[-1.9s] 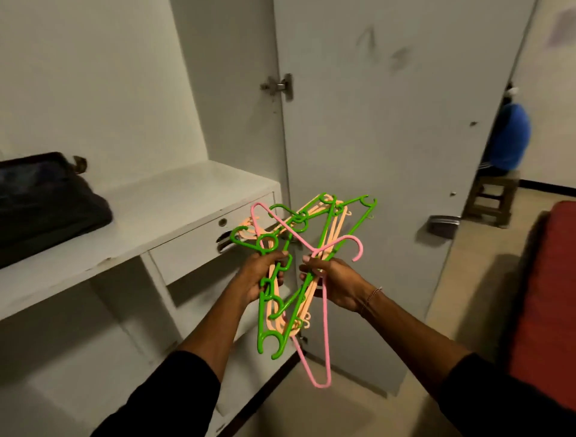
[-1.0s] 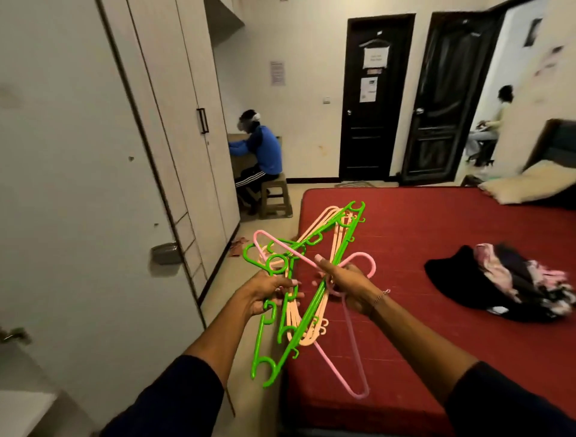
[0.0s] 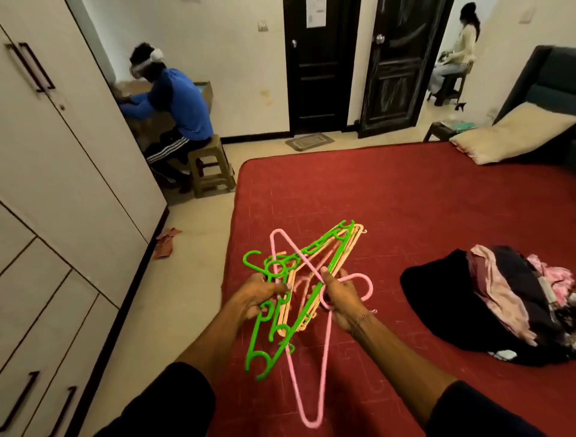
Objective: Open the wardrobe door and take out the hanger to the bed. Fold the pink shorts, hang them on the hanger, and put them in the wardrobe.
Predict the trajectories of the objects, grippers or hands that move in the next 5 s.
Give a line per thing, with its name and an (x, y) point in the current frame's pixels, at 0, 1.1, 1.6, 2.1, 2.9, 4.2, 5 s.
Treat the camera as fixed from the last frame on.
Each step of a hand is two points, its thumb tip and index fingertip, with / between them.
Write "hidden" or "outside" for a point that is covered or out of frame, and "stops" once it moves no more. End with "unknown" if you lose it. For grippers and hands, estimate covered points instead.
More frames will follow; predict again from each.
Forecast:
bunch of plastic hangers: (301, 288) (281, 254) stops
pink floral shorts: (500, 293) (500, 293) (500, 293) (500, 293) (500, 293) (478, 293) (490, 279)
left hand: (288, 292)/(285, 289) (273, 247)/(271, 249) (268, 254)/(254, 237) (286, 269)/(278, 246) (346, 302)/(339, 270) (512, 331)/(491, 309) (544, 277)/(521, 274)
right hand: (319, 272)/(324, 274) (289, 241)/(293, 249) (299, 239)/(295, 238) (306, 254)/(303, 249) (380, 299)/(377, 279) (521, 325)/(520, 331) (537, 252)/(541, 252)

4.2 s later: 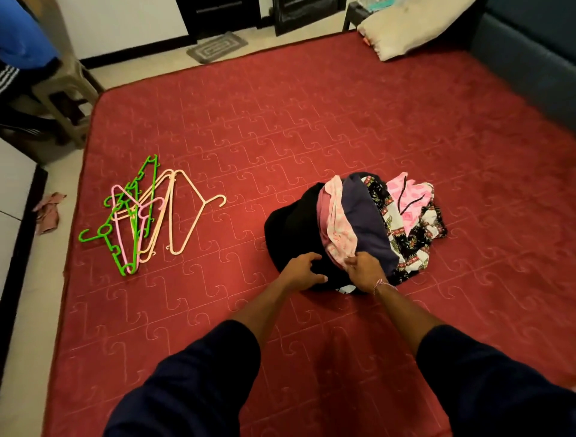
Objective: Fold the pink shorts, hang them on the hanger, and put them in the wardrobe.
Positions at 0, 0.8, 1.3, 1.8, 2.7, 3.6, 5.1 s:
pink floral shorts: (338, 225) (334, 215) (321, 202) (335, 156) (304, 134) (94, 174) (51, 151)
left hand: (325, 280)/(318, 255) (346, 222)/(335, 217) (309, 182)/(328, 172) (312, 118)/(339, 108) (231, 94)/(263, 103) unknown
right hand: (346, 266)/(347, 270) (334, 196)/(335, 196) (341, 195)/(340, 162) (341, 189)/(344, 197) outside outside unknown

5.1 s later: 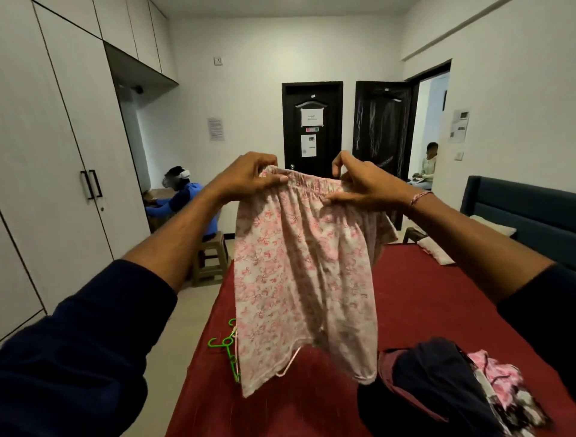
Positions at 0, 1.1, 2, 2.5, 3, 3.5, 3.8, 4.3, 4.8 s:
pink floral shorts: (306, 270) (326, 274) (304, 261) (300, 267) (296, 264) (318, 294) (314, 292) (287, 283) (303, 293)
left hand: (287, 178)/(273, 183) (250, 187)/(241, 189) (248, 170)/(228, 170) (244, 173)/(233, 179) (268, 179)/(261, 181) (304, 202)/(305, 187) (321, 216)/(310, 197) (273, 200)/(280, 193) (282, 213)/(272, 180)
right hand: (325, 199)/(336, 177) (346, 192)/(314, 186) (329, 208)/(300, 195) (334, 206)/(308, 190) (329, 205)/(329, 205) (312, 198)/(312, 203) (312, 200)/(313, 205) (325, 224)/(330, 209) (304, 209)/(313, 186)

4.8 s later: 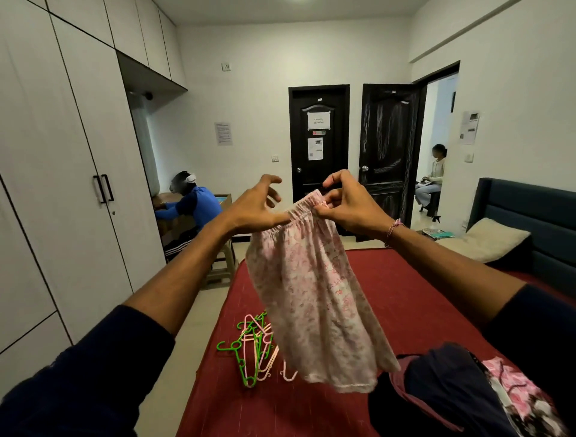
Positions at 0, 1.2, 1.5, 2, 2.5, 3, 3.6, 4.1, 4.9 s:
pink floral shorts: (315, 297) (274, 280) (259, 297) (248, 299) (273, 361) outside outside outside outside
left hand: (294, 217)/(283, 184) (296, 178)/(287, 183) (278, 186)/(269, 191) (241, 202)/(228, 210) (194, 270)/(187, 283) (210, 427)/(208, 434) outside outside outside
right hand: (315, 213)/(324, 190) (308, 272)/(293, 295) (313, 281)/(273, 318) (325, 303)/(312, 310) (352, 347)/(358, 348) (341, 400)/(364, 408) outside outside outside

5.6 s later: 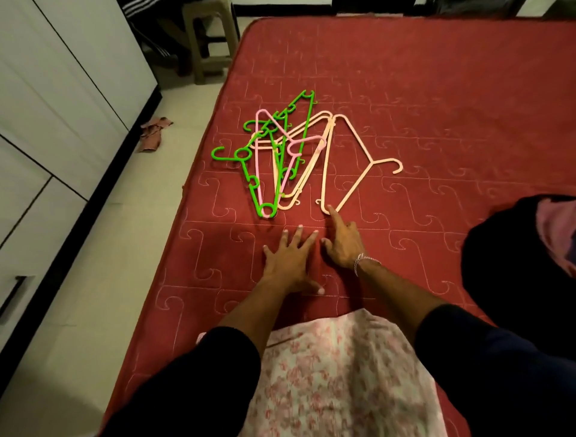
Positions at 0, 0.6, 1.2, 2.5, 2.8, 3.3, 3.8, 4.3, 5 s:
peach plastic hanger: (348, 163) (340, 189) (337, 250) (277, 407) (290, 410) (270, 399) (253, 388) (273, 398) (292, 404)
pink floral shorts: (337, 378) (337, 378) (337, 378) (359, 370) (360, 379) (359, 369) (356, 367) (357, 366) (359, 362)
left hand: (324, 293)/(314, 231) (322, 293)/(306, 229) (234, 323)/(211, 303) (284, 411)/(293, 415) (233, 399)/(301, 422) (272, 395)/(279, 406) (233, 371)/(244, 377) (250, 381)/(261, 388) (273, 384)/(284, 396)
right hand: (323, 240)/(328, 204) (330, 237)/(351, 231) (317, 332)/(330, 332) outside outside (302, 410)/(321, 402) (310, 396)/(317, 394) (400, 414)/(398, 408) (428, 420)/(447, 424)

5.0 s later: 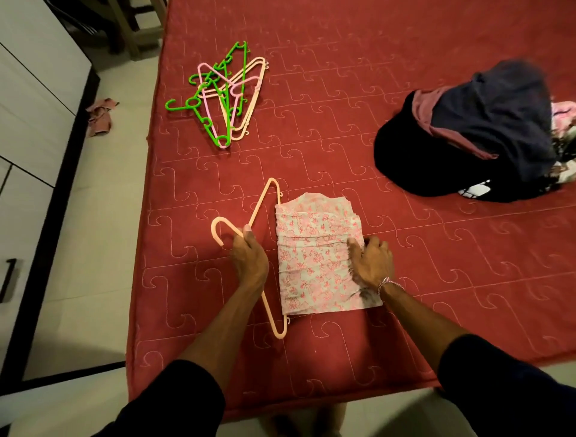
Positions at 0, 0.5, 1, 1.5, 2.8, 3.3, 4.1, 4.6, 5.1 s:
peach plastic hanger: (263, 250) (260, 248) (262, 239) (205, 172) hidden hidden hidden hidden hidden
pink floral shorts: (322, 255) (323, 255) (320, 256) (238, 223) hidden hidden hidden hidden hidden
left hand: (244, 227)/(254, 237) (233, 225)/(240, 232) (235, 220)/(241, 226) (177, 135)/(179, 161) unknown
right hand: (352, 240)/(368, 246) (357, 243)/(366, 248) (317, 219)/(325, 194) (266, 109)/(269, 110) unknown

